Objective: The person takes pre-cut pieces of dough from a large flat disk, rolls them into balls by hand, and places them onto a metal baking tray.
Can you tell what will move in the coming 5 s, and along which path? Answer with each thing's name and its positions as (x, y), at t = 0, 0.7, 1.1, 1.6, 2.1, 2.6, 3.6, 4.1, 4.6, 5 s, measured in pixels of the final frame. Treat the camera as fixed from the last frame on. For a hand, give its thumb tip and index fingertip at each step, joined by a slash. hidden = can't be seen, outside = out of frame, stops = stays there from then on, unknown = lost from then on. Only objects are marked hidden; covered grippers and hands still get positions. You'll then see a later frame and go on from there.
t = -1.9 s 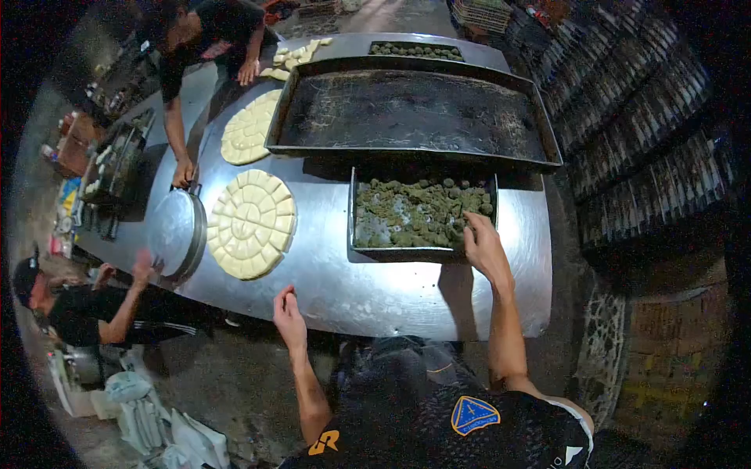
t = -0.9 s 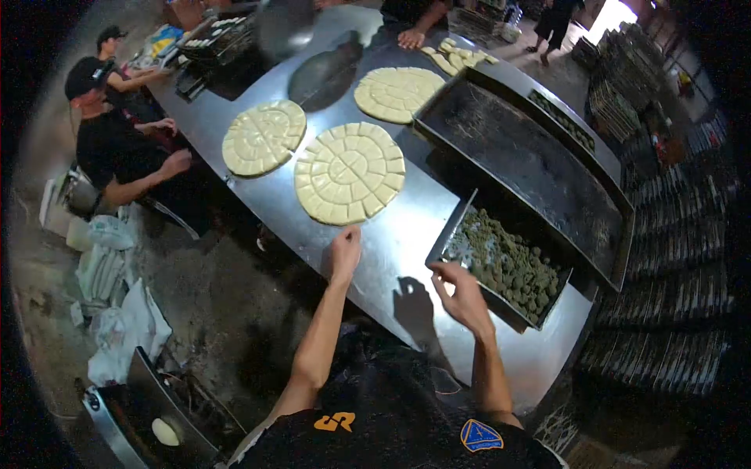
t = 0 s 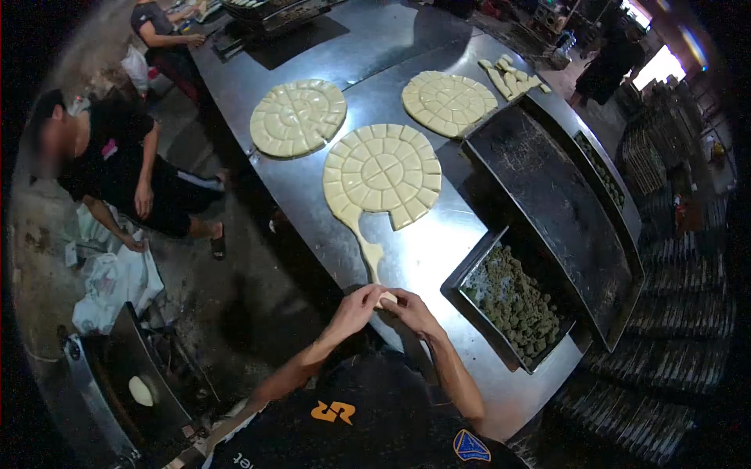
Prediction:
pale dough piece: (372, 253) (401, 315) (399, 307) (417, 309) (420, 286) (420, 286) (449, 316) (441, 322) (438, 283) (482, 286)
pale dough piece: (386, 299) (456, 294) (417, 286) stops
pale dough piece: hidden (373, 249) (373, 252) (380, 281) (406, 321) (401, 293) (392, 244) stops
pale dough piece: hidden (341, 224) (350, 227) (353, 264) (356, 295) (355, 223) stops
left hand: (379, 291)/(378, 289) (409, 321)/(404, 320) (386, 291)/(391, 295) (385, 277)/(388, 287) (372, 299)/(363, 294) (419, 225)/(419, 213) (457, 314)/(457, 296) (455, 329)/(453, 326) (452, 277)/(454, 281) (493, 280)/(493, 283)
right hand: (383, 301)/(382, 293) (455, 316)/(459, 303) (408, 314)/(404, 312) (434, 323)/(441, 303) (428, 343)/(427, 330) (405, 307)/(409, 285) (469, 336)/(471, 322) (496, 338)/(499, 330) (534, 289)/(537, 288) (520, 303)/(525, 291)

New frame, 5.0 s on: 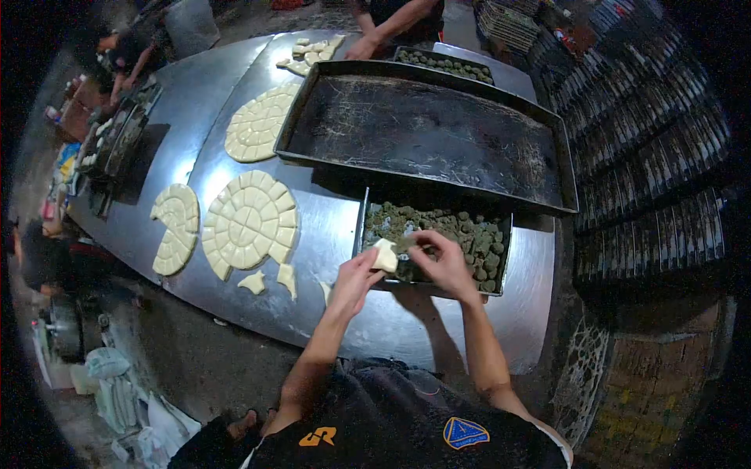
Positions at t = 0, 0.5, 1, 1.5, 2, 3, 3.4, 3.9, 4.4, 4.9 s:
pale dough piece: (385, 256) (394, 248) (397, 269) (377, 303) (380, 321) (375, 332) (390, 332) (312, 137) (311, 147) (311, 147)
pale dough piece: (326, 291) (326, 291) (326, 291) (326, 291) (326, 291) (326, 291) (334, 298) (274, 279) (328, 279) (331, 295)
left hand: (373, 250)/(382, 249) (387, 252)/(394, 247) (394, 275)/(389, 260) (359, 307)/(377, 294) (372, 327)/(377, 319) (265, 340)/(271, 330) (336, 304)/(326, 304) (270, 290)/(263, 283) (320, 285)/(316, 273) (327, 297)/(334, 292)
right hand: (412, 252)/(413, 236) (407, 267)/(411, 244) (407, 282)/(405, 270) (383, 320)/(380, 306) (378, 343)/(379, 331) (358, 301)/(365, 292) (382, 338)/(379, 321) (304, 142)/(309, 132) (330, 288)/(331, 276) (417, 219)/(420, 212)

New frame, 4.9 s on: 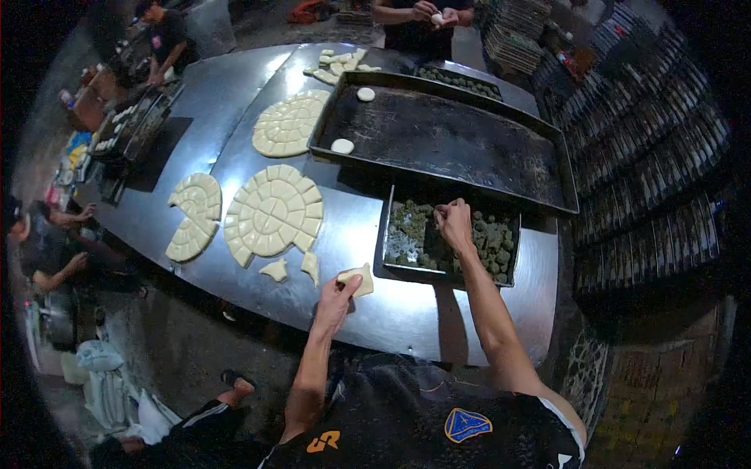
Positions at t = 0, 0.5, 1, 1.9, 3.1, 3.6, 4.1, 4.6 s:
pale dough piece: (358, 279) (401, 246) (427, 238) (381, 260) hidden (374, 229) (385, 153) (385, 153)
pale dough piece: (310, 266) (310, 266) (310, 266) (310, 266) (310, 266) (310, 267) (305, 267) (405, 282)
green filling ball: (441, 212) (417, 229) hidden hidden hidden hidden hidden hidden
left hand: (358, 277)/(362, 275) (396, 239)/(402, 240) (428, 235)/(434, 233) (368, 261)/(376, 250) (269, 317)/(270, 311) (314, 267)/(303, 259) (295, 265)/(297, 254) (399, 285)/(401, 281)
right hand: (437, 214)/(440, 209) (426, 235)/(428, 224) (438, 252)/(438, 230) (391, 269)/(392, 256) (326, 290)/(333, 278) (372, 234)/(371, 221) (380, 170)/(380, 167) (415, 276)/(414, 270)

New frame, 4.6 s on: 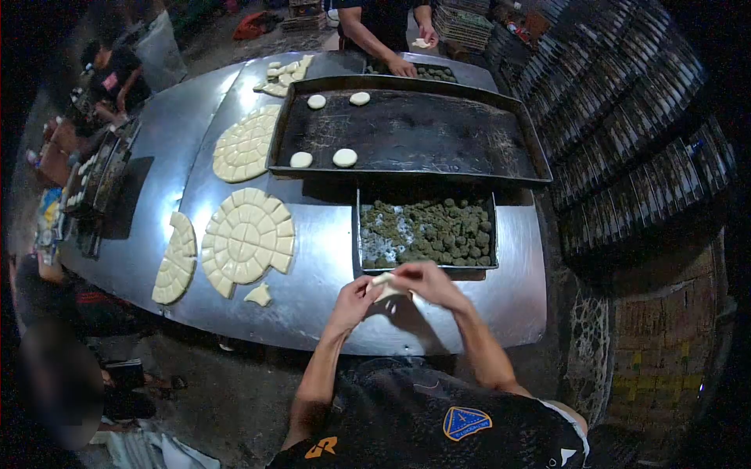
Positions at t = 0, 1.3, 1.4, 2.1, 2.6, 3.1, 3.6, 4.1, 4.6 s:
pale dough piece: (386, 285) (389, 256) (388, 256) (356, 274) (322, 302) (324, 326) (348, 308) (387, 147) (385, 156)
pale dough piece: (258, 294) (258, 294) (258, 294) (258, 294) (258, 294) (258, 294) (260, 295) (277, 285) (373, 276)
left hand: (381, 289)/(382, 284) (385, 258)/(391, 254) (384, 259)/(387, 250) (345, 276)/(356, 264) (312, 295)/(319, 285) (260, 363)/(258, 353) (257, 295)/(247, 294) (276, 286)/(272, 282) (366, 277)/(361, 267)
right hand: (395, 278)/(393, 272) (401, 268)/(395, 245) (396, 264)/(390, 247) (361, 284)/(357, 271) (328, 304)/(324, 295) (302, 284)/(303, 266) (340, 312)/(342, 298) (383, 154)/(386, 144) (376, 279)/(375, 269)

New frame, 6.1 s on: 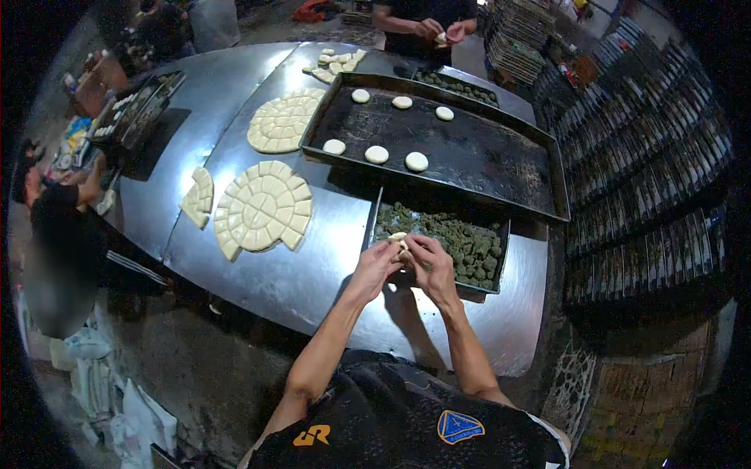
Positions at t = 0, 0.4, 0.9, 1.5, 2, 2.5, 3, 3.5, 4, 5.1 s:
pale dough piece: (399, 244) (396, 254) (356, 258) (327, 287) (359, 265) (390, 243) (459, 171) stops
pale dough piece: (291, 239) (291, 239) (291, 239) (291, 239) (291, 239) (293, 238) (318, 253) (383, 282) (380, 272) (397, 272)
green filling ball: hidden hidden hidden hidden hidden hidden hidden hidden (499, 246) (399, 268)
left hand: (397, 244)/(405, 240) (386, 254)/(391, 238) (349, 257)/(354, 250) (309, 277)/(317, 270) (239, 319)/(250, 309) (295, 236)/(287, 239) (312, 253)/(307, 244) (382, 284)/(381, 281) (371, 268)/(377, 266) (391, 275)/(396, 258)
right hand: (412, 253)/(411, 236) (406, 255)/(402, 239) (365, 263)/(362, 252) (331, 287)/(328, 280) (306, 275)/(312, 265) (389, 248)/(392, 233) (441, 186)/(442, 184) (447, 264)/(448, 253) (499, 255)/(505, 246) (409, 270)/(406, 254)

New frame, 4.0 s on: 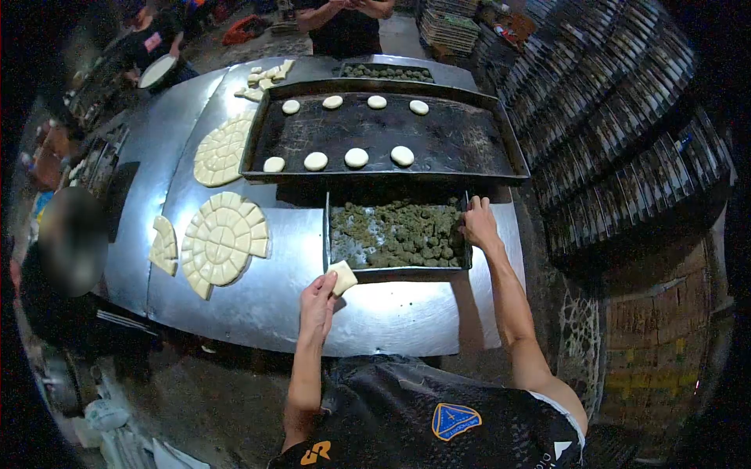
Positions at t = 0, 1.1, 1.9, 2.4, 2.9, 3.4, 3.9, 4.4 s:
pale dough piece: (341, 277) (355, 274) (287, 290) (295, 324) (374, 233) (440, 157) stops
pale dough piece: (258, 247) (258, 247) (258, 247) (258, 247) (258, 247) (273, 251) (358, 269) (357, 279)
green filling ball: (461, 220) (355, 269) hidden hidden hidden hidden hidden hidden
left hand: (331, 275)/(337, 271) (349, 279)/(352, 260) (282, 290)/(289, 279) (241, 349)/(235, 335) (250, 266)/(252, 264) (271, 251)/(261, 250) (357, 277)/(350, 259) (357, 278)/(358, 275)
right hand: (463, 229)/(467, 219) (366, 269)/(359, 254) (296, 295)/(291, 282) (280, 302)/(278, 286) (295, 306)/(292, 293) (438, 159)/(443, 155) (366, 273)/(362, 260) (462, 245)/(461, 231)

